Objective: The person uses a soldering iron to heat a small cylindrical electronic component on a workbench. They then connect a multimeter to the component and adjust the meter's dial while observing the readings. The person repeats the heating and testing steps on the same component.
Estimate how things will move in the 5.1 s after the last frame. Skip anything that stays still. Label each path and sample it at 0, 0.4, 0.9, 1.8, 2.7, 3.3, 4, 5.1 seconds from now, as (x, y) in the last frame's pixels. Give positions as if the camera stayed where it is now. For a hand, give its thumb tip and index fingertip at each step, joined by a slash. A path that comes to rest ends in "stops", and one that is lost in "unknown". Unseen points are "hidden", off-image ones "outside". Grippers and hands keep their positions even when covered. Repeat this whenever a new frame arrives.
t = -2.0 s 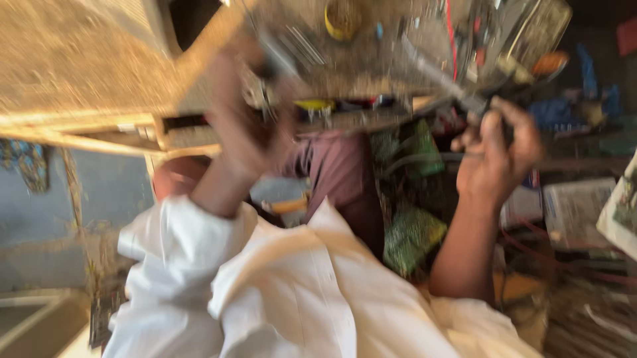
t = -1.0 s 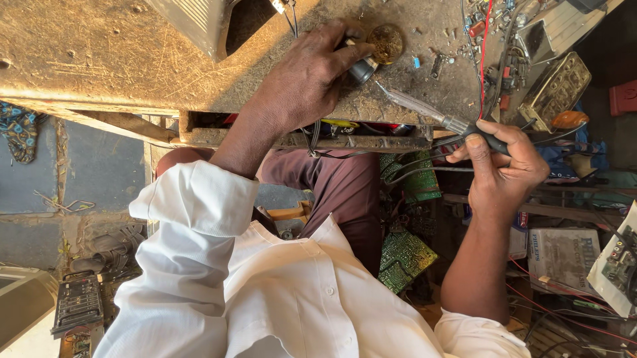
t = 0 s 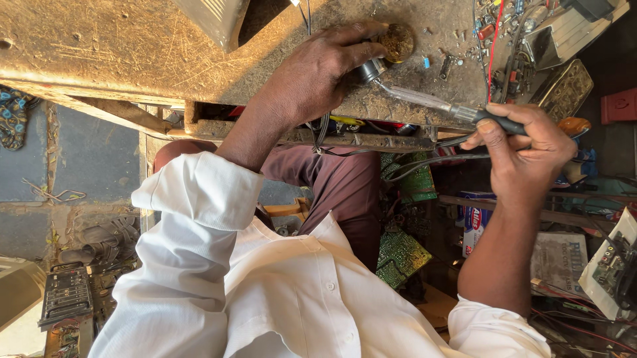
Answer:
soldering iron with black handle: (462, 112) (466, 105) (472, 81) (474, 64) (500, 85) (521, 108) (477, 135) (481, 114)
black cylindrical capacitor: (367, 68) (367, 68) (367, 68) (365, 68) (386, 67) (366, 60) stops
left hand: (361, 81)/(384, 50) (365, 79)/(384, 49) (367, 80)/(388, 46) (361, 83)/(386, 45) (366, 83)/(392, 49) (358, 75)/(379, 30) (365, 73)/(370, 33) (385, 50)/(379, 27)
right hand: (484, 119)/(489, 115) (491, 108)/(494, 105) (498, 76)/(501, 63) (502, 54)/(502, 40) (531, 87)/(535, 71) (551, 122)/(554, 115) (495, 157)/(506, 150) (510, 121)/(510, 118)

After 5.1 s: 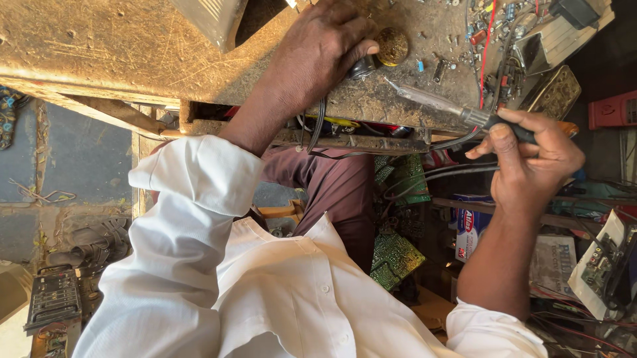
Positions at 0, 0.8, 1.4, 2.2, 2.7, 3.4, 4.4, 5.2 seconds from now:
soldering iron with black handle: (472, 116) (464, 95) (466, 93) (465, 77) (465, 69) (463, 72) (481, 141) (442, 148)
left hand: (377, 53)/(371, 31) (383, 54)/(373, 42) (381, 55)/(370, 42) (382, 54)/(371, 40) (382, 54)/(372, 39) (381, 54)/(373, 41) (347, 78)/(382, 51) (341, 90)/(381, 71)
right hand: (499, 124)/(500, 121) (494, 94)/(493, 93) (494, 91)/(494, 89) (491, 69)/(490, 68) (490, 63)/(492, 51) (490, 70)/(492, 61) (496, 165)/(504, 153) (459, 162)/(464, 152)

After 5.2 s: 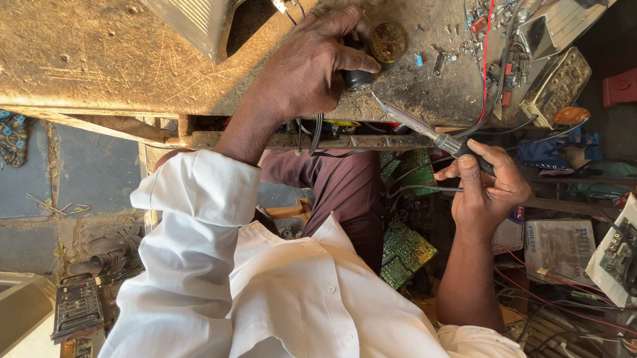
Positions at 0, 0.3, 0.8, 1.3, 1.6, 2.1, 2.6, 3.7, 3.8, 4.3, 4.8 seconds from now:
soldering iron with black handle: (446, 142) (438, 139) (437, 137) (440, 133) (439, 136) (450, 136) (446, 133) (469, 132) (481, 136) (562, 150) (551, 80)
left hand: (339, 90)/(378, 69) (340, 91)/(378, 69) (341, 90)/(379, 67) (345, 91)/(381, 63) (342, 92)/(378, 64) (341, 90)/(380, 64) (340, 89)/(379, 64) (338, 78)/(376, 52) (340, 75)/(375, 49) stops
right hand: (464, 156)/(469, 145) (459, 152)/(461, 141) (456, 147)/(459, 137) (464, 142)/(466, 134) (460, 145)/(463, 134) (472, 147)/(475, 136) (468, 141)/(469, 133) (496, 156)/(507, 145) (493, 157)/(503, 145) (564, 175)/(582, 164) (547, 95)/(566, 85)

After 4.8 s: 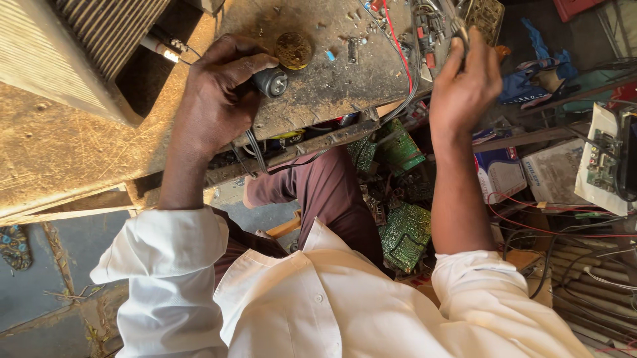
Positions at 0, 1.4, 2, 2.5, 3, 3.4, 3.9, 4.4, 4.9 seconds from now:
soldering iron with black handle: (458, 28) (440, 24) stops
analog multimeter in yellow case: hidden hidden hidden hidden outside (362, 86) (318, 28) (313, 25) (313, 24)
round yellow flux tin: (293, 50) (293, 50) (293, 50) (293, 50) (293, 50) (293, 50) outside outside outside
left hand: (252, 90)/(272, 61) (270, 91)/(273, 49) (278, 103)/(272, 56) (273, 101)/(265, 49) (270, 102)/(262, 55) (273, 101)/(263, 54) (268, 97)/(261, 52) stops
right hand: (461, 42)/(474, 27) (280, 92)/(291, 56) (304, 27)/outside unknown

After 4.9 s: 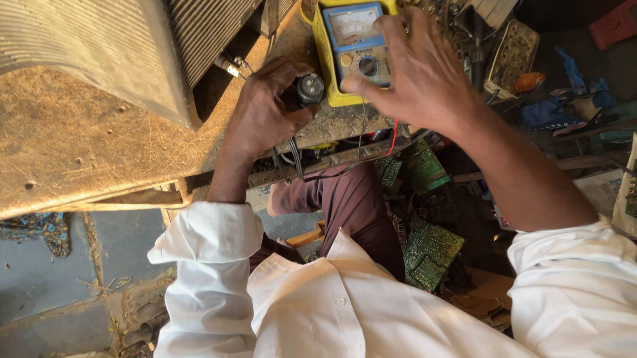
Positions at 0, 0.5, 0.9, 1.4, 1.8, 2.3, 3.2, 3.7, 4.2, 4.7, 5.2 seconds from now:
analog multimeter in yellow case: (358, 48) (379, 48) (410, 76) (374, 47) (402, 119) stops
test probe with black lead: (362, 134) (362, 134) (362, 134) (362, 134) (362, 134) (362, 134) (362, 134) (370, 170) (416, 208) (394, 227) (227, 258)
test probe with red lead: (394, 137) (394, 137) (394, 137) (394, 137) (394, 137) (394, 137) (394, 137) (394, 137) (394, 137) (394, 137) (408, 157)
left hand: (315, 109)/(311, 72) (310, 105)/(305, 75) (309, 104)/(306, 63) (310, 105)/(306, 66) (309, 105)/(306, 68) (310, 107)/(306, 69) (309, 106)/(308, 70) (320, 107)/(308, 76) (349, 182)/(316, 145) (298, 226)/(305, 212) (205, 278)/(202, 264)
right hand: (355, 88)/(381, 28) (374, 88)/(411, 23) (408, 119)/(448, 49) (353, 100)/(389, 28) (391, 67)/(396, 56) (389, 60)/(399, 57) (376, 160)/(386, 166) (334, 179)/(335, 184) (377, 189)/(370, 191) (442, 180)/(430, 196) (374, 164)/(382, 155)

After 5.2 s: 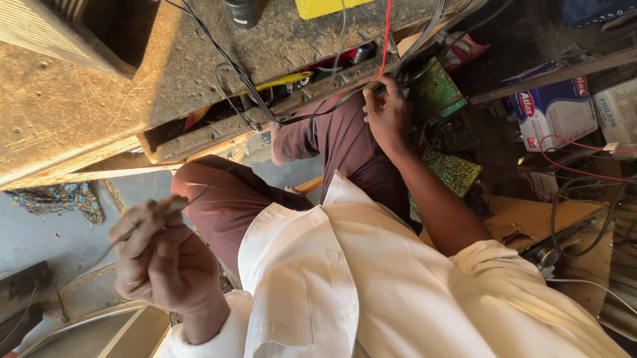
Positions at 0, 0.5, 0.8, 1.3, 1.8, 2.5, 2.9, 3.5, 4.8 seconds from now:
black cylindrical capacitor: (242, 11) (242, 11) (242, 11) (242, 11) (242, 11) (242, 11) (242, 11) (242, 11) (256, 17)
test probe with black lead: (169, 209) (257, 198) (305, 162) (279, 130) (261, 118) (236, 111) (255, 119) (302, 101) (249, 6)
test probe with red lead: (382, 70) (381, 71) (382, 89) (346, 123) (403, 115) (437, 126) (551, 81) (393, 87) (316, 22)
left hand: (163, 232)/(152, 218) (267, 191)/(282, 175) (321, 172)/(320, 145) (325, 116)/(330, 127) (274, 104)/(283, 122) (266, 110)/(274, 123) (305, 122)/(303, 129) (326, 112)/(292, 77) (288, 42)/outside
right hand: (364, 90)/(373, 79) (362, 87)/(367, 83) (360, 105)/(364, 104) (357, 112)/(363, 113) (503, 100)/(494, 75) outside/(621, 77) (532, 71)/(534, 62) (359, 87)/(354, 77) (291, 11)/outside

